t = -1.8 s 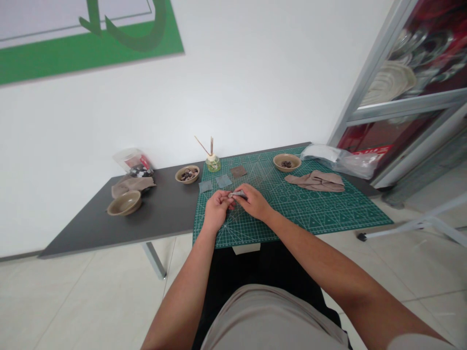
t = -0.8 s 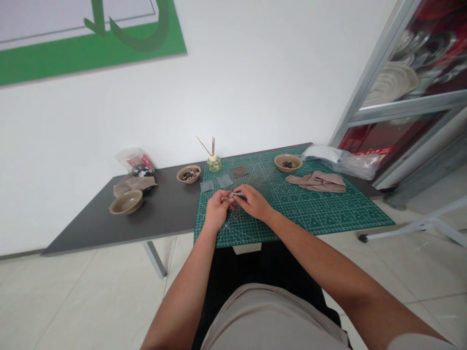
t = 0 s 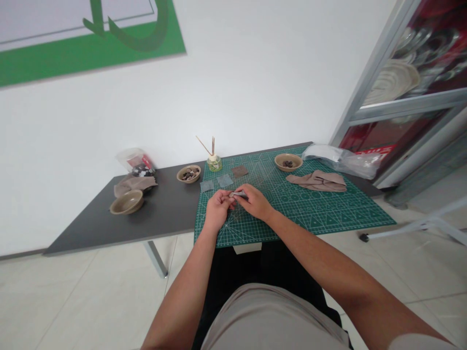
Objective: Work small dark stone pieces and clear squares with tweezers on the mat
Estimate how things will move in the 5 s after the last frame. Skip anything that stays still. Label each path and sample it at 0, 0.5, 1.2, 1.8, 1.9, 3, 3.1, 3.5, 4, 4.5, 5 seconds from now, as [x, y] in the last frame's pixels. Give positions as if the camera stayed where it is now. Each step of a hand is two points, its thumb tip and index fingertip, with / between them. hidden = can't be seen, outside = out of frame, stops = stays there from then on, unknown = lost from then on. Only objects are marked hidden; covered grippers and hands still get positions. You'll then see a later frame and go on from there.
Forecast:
right hand: [235, 197]/[234, 196] [235, 196]/[234, 195] [235, 197]/[234, 195] [238, 192]/[238, 190] [237, 193]/[237, 191] [239, 191]/[237, 189] [239, 191]/[236, 190] [238, 195]/[229, 192] stops

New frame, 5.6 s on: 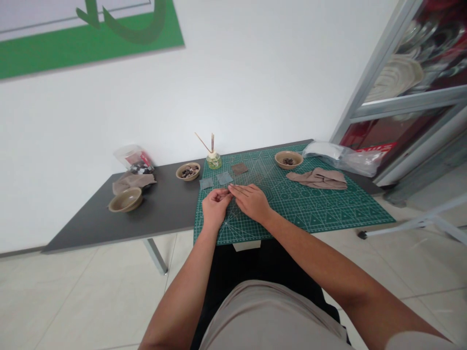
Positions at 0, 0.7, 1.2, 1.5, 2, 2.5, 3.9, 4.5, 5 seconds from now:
flat gray sanding tool: hidden [234, 188] [229, 192] [232, 189] [228, 193] [233, 190] [246, 200] [245, 201] [240, 201]
small dark stone piece: [228, 193] [230, 190] [228, 195] [229, 191] [227, 196] [227, 190] [238, 202] hidden hidden
left hand: [232, 194]/[228, 192] [232, 193]/[229, 191] [231, 195]/[229, 196] [231, 194]/[228, 194] [230, 195]/[227, 197] [229, 192]/[226, 193] [237, 206]/[241, 204] [235, 206]/[237, 204] [235, 207]/[236, 204]
right hand: [236, 196]/[227, 188] [238, 194]/[230, 184] [236, 197]/[226, 188] [237, 196]/[227, 186] [236, 197]/[225, 188] [238, 195]/[229, 185] [243, 203]/[243, 202] [241, 203]/[242, 205] [238, 203]/[238, 206]

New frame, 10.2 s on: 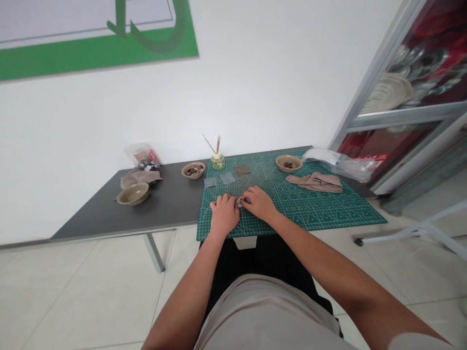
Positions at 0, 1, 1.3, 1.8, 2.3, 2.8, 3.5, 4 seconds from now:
flat gray sanding tool: [243, 201] [243, 201] [243, 201] [245, 199] [244, 199] [244, 197] [249, 186] [248, 187]
small dark stone piece: hidden hidden hidden [237, 204] [235, 204] [233, 195] [234, 193] [234, 192]
left hand: [237, 205]/[237, 201] [237, 205]/[238, 201] [237, 205]/[238, 201] [239, 206]/[239, 203] [239, 206]/[241, 201] [235, 195]/[233, 192] [236, 195]/[237, 194] [236, 196]/[237, 193]
right hand: [242, 201]/[244, 204] [241, 202]/[244, 204] [242, 202]/[244, 205] [241, 203]/[239, 196] [242, 206]/[243, 196] [243, 201]/[248, 196] [247, 189]/[247, 189] [247, 188]/[245, 188]

